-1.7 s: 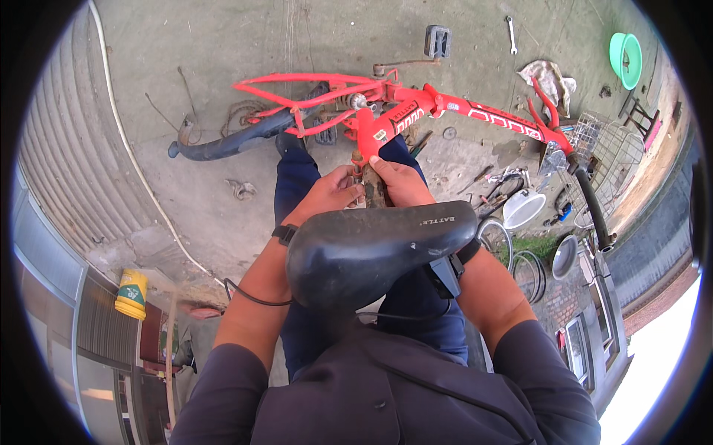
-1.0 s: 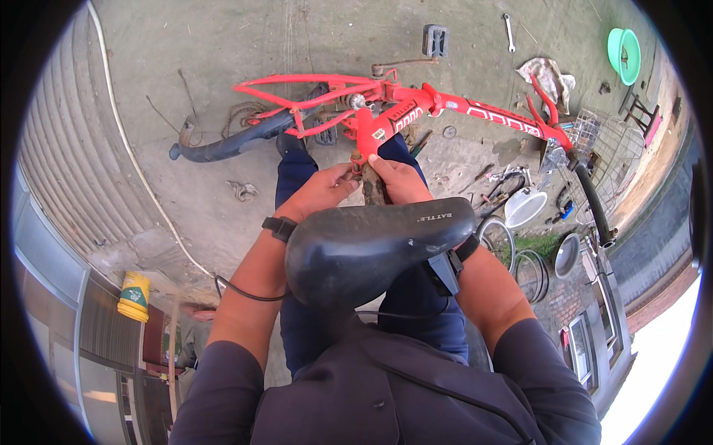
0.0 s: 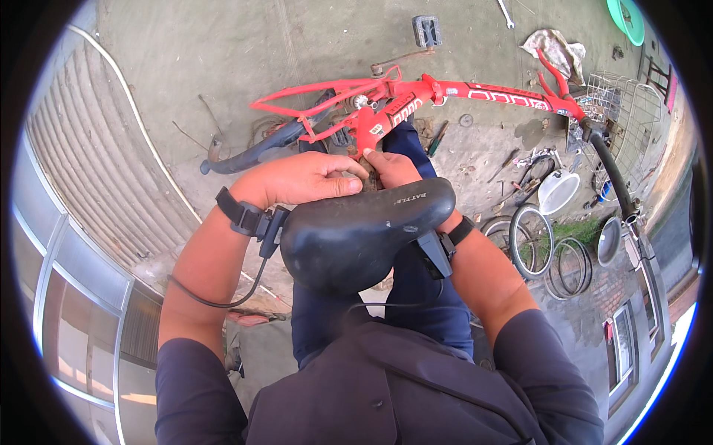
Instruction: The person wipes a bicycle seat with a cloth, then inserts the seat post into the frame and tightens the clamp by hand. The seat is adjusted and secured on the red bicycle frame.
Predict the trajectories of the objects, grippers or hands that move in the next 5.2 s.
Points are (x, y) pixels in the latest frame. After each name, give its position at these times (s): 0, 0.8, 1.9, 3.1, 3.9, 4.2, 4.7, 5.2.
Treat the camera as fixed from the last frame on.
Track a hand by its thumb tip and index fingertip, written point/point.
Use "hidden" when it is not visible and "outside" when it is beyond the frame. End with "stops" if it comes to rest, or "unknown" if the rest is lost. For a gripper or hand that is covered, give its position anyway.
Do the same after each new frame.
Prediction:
left hand: (357, 187)/(364, 176) (367, 254)/(346, 203) (366, 255)/(345, 200) (362, 257)/(345, 206) (363, 259)/(349, 208) stops
right hand: (367, 150)/(358, 168) (374, 155)/(363, 166) (366, 185)/(353, 163) (350, 188)/(350, 169) (363, 139)/(347, 175) (357, 146)/(353, 181) (358, 146)/(364, 188) (355, 147)/(359, 182)

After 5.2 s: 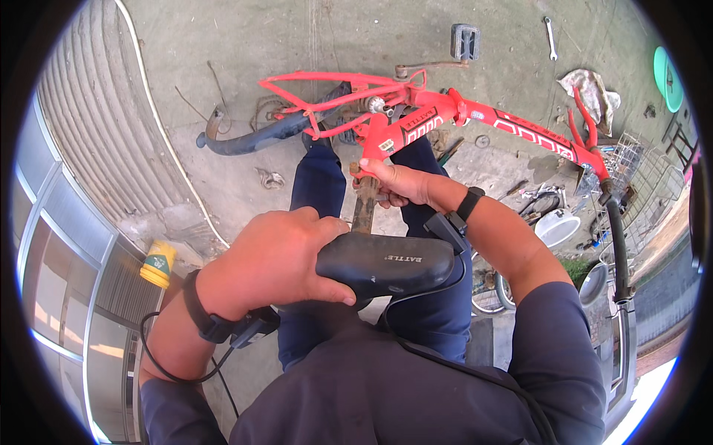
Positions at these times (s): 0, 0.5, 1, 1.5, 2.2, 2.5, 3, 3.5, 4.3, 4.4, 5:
black bicycle seat with post: (354, 267) (356, 268) (355, 268) (348, 266) (347, 256) (345, 256) (343, 255) (345, 255) (360, 222) (363, 216) (349, 241)
red bicycle frame: (420, 120) (423, 119) (420, 119) (415, 124) (416, 132) (416, 136) (419, 149) (416, 163) (400, 164) (400, 165) (396, 213)
left hand: (342, 298)/(336, 234) (346, 298)/(339, 237) (349, 299)/(342, 240) (341, 281)/(328, 217) (318, 254)/(297, 216) (313, 256)/(292, 212) (306, 266)/(285, 215) (306, 266)/(287, 210) (260, 260)/(259, 226) (255, 260)/(255, 230) (301, 276)/(279, 234)
right hand: (360, 157)/(357, 191) (371, 154)/(370, 197) (366, 160)/(387, 198) (404, 161)/(398, 188) (444, 237)/(421, 215) (446, 238)/(422, 214) (449, 236)/(425, 208) (442, 246)/(431, 203) (405, 239)/(409, 204) (408, 236)/(414, 202) (398, 237)/(411, 190)

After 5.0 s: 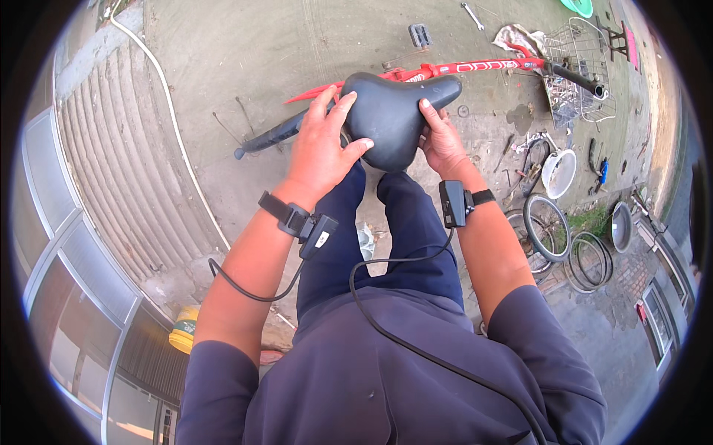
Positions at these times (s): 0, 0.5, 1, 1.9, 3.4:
black bicycle seat with post: (392, 116) (373, 112) (365, 106) (376, 112) (345, 103)
red bicycle frame: (413, 75) (445, 92) (440, 94) (442, 94) (427, 86)
left hand: (365, 144)/(347, 97) (356, 126)/(340, 72) (353, 121)/(331, 69) (377, 134)/(343, 68) (338, 63)/(311, 53)
right hand: (422, 99)/(420, 99) (448, 197)/(430, 193) (431, 200)/(414, 193) (369, 103)/(367, 100) (428, 248)/(422, 247)

